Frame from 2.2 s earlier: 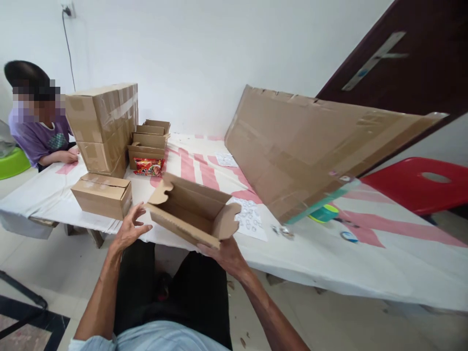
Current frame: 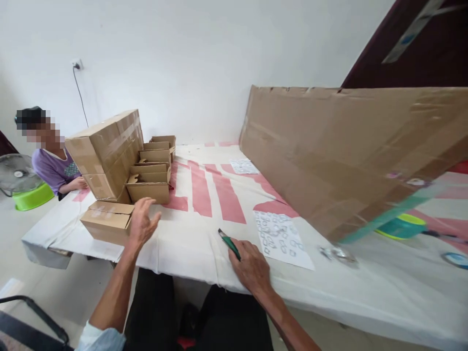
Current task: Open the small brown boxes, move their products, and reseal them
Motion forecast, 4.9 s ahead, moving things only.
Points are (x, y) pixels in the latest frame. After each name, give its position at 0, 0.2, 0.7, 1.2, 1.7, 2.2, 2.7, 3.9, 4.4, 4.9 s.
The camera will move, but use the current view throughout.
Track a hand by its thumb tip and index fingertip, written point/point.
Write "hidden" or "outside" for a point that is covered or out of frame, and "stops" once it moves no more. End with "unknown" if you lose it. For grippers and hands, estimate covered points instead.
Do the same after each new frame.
small taped brown box: (110, 221) (113, 224) (129, 229) (159, 238) (177, 252) (179, 253) (170, 250) (179, 254) (184, 251) (178, 260)
green utility knife: (230, 245) (228, 242) (228, 240) (230, 244) (232, 247) (234, 249) (244, 257) (256, 267) stops
left hand: (157, 213)/(156, 202) (103, 209)/(96, 203) (113, 224)/(104, 220) (140, 253)/(131, 214) (153, 270)/(143, 236) (154, 270)/(147, 239) (148, 265)/(140, 238) (152, 284)/(142, 234) (163, 284)/(151, 233) (185, 287)/(165, 233)
right hand: (233, 249)/(229, 240) (232, 248)/(228, 239) (231, 245)/(229, 238) (232, 249)/(229, 241) (233, 251)/(231, 243) (232, 251)/(230, 242) (249, 266)/(242, 255) (208, 254)/(204, 245) (217, 246)/(214, 241) (163, 247)/(160, 248)

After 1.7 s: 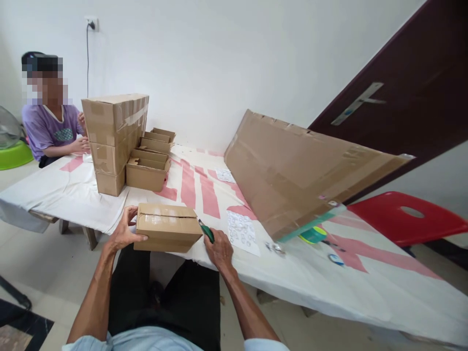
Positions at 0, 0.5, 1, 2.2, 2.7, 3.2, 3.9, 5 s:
green utility knife: (208, 232) (208, 234) (216, 240) (223, 247) stops
left hand: (148, 237)/(140, 209) (148, 237)/(143, 212) (144, 232)/(137, 210) (144, 249)/(138, 209) (154, 249)/(149, 207) (176, 251)/(166, 207) (180, 251)/(169, 208) (155, 230)/(148, 197)
right hand: (208, 235)/(207, 229) (207, 235)/(206, 229) (218, 246)/(215, 238) (196, 229)/(193, 223) (207, 223)/(203, 220) (166, 216)/(163, 217) (169, 213)/(170, 221) (245, 236)/(243, 238)

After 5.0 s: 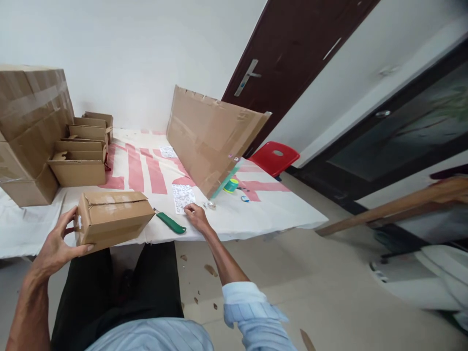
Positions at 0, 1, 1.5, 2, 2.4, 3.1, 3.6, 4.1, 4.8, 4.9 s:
small taped brown box: (114, 218) (115, 219) (115, 219) (113, 220) (114, 221) (114, 221) (112, 222) (103, 219) stops
left hand: (92, 240)/(79, 205) (94, 242)/(82, 205) (93, 243)/(81, 207) (91, 245)/(79, 208) (91, 245)/(79, 209) (91, 245)/(79, 209) (89, 246)/(79, 210) (81, 242)/(69, 210) (181, 225)/(181, 222) (181, 223)/(181, 221)

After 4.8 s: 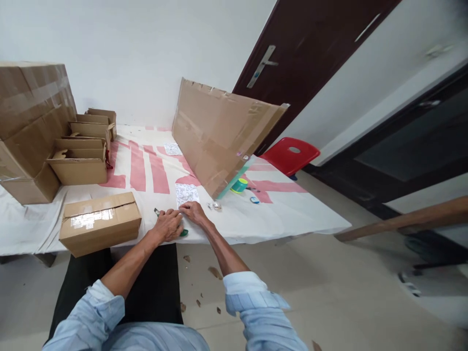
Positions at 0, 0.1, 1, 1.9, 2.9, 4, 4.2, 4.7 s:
left hand: (182, 227)/(182, 224) (182, 224)/(182, 222) (185, 224)/(182, 223) (175, 215)/(183, 211) (194, 205)/(194, 208) (188, 216)/(187, 221) stops
right hand: (180, 209)/(178, 211) (179, 209)/(178, 211) (181, 208)/(181, 211) (210, 191)/(205, 200) (204, 196)/(201, 204) (188, 216)/(191, 223) stops

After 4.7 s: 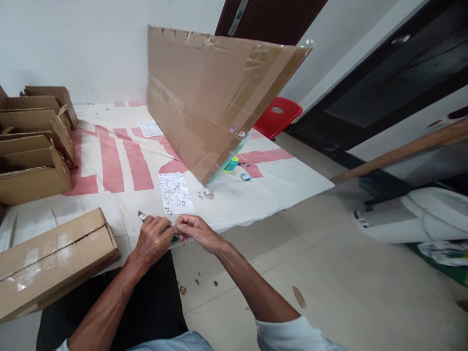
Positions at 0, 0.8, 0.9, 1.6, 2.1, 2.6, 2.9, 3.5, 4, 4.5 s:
small taped brown box: (56, 261) (56, 261) (56, 261) (56, 261) (56, 261) (56, 261) (56, 261) (81, 265) (85, 262) (46, 306)
left hand: (172, 226)/(174, 233) (164, 224)/(168, 223) (165, 221)/(169, 218) (169, 212)/(171, 209) (168, 212)/(169, 209) (174, 211)/(176, 206) (123, 261)/(134, 247) (47, 330)/(29, 265) (61, 327)/(25, 280) (69, 318)/(25, 285)
right hand: (174, 224)/(178, 231) (174, 203)/(174, 207) (174, 204)/(174, 207) (173, 204)/(174, 204) (179, 193)/(178, 198) (209, 205)/(212, 216) (167, 226)/(172, 230) (111, 240)/(116, 226) (125, 233)/(123, 227) (15, 300)/(9, 297)

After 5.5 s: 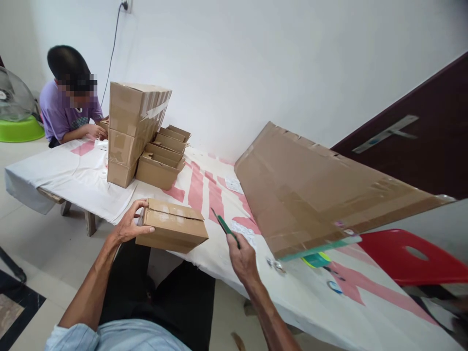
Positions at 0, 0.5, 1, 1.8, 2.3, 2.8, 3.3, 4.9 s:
small taped brown box: (173, 225) (172, 226) (173, 225) (174, 219) stops
green utility knife: (224, 226) (178, 210) (173, 201) (247, 212) (213, 233) (215, 238) (217, 244) (217, 244)
left hand: (153, 229)/(148, 208) (154, 228)/(153, 203) (154, 227)/(154, 203) (153, 223)/(155, 188) (155, 216)/(156, 181) (155, 213)/(155, 186) (157, 217)/(156, 188) (157, 219)/(156, 190)
right hand: (227, 234)/(222, 234) (183, 210)/(179, 214) (175, 201)/(175, 204) (252, 218)/(242, 216) (218, 225)/(213, 219) (181, 215)/(183, 210) (179, 241)/(182, 241) (188, 221)/(185, 217)

